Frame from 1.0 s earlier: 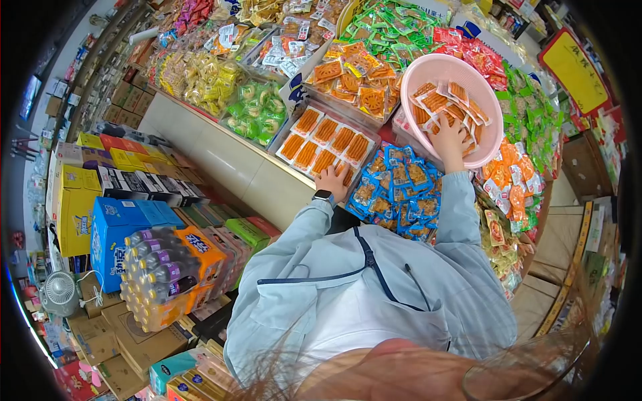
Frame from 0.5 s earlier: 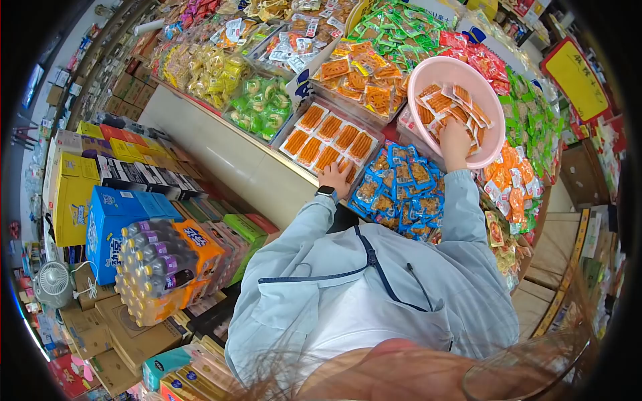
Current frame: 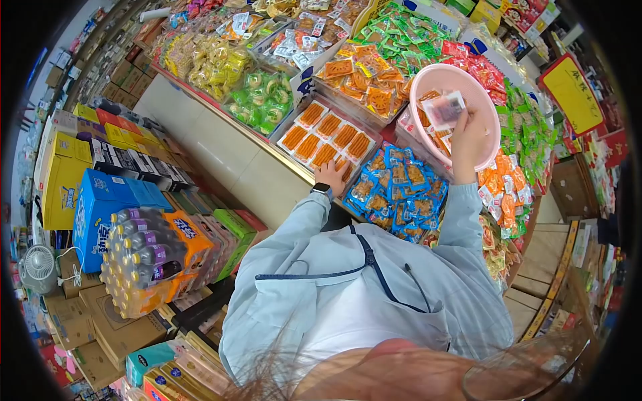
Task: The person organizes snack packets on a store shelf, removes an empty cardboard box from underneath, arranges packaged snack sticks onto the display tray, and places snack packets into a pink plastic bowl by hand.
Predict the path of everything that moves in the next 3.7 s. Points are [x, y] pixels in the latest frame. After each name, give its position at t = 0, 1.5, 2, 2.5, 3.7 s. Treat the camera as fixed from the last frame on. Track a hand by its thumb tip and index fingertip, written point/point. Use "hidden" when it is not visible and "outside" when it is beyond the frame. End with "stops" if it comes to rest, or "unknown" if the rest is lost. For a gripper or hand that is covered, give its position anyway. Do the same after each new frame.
clear packet of orange snack sticks: hidden hidden [463, 114] [425, 92] [448, 135]
left hand: [342, 181]/[348, 162] [335, 160]/[339, 146] [326, 167]/[335, 147] [327, 163]/[335, 148] [329, 161]/[337, 142]
right hand: [463, 111]/[464, 111] [436, 115]/[448, 100] [460, 109]/[462, 104] [442, 99]/[439, 102] [454, 145]/[460, 138]

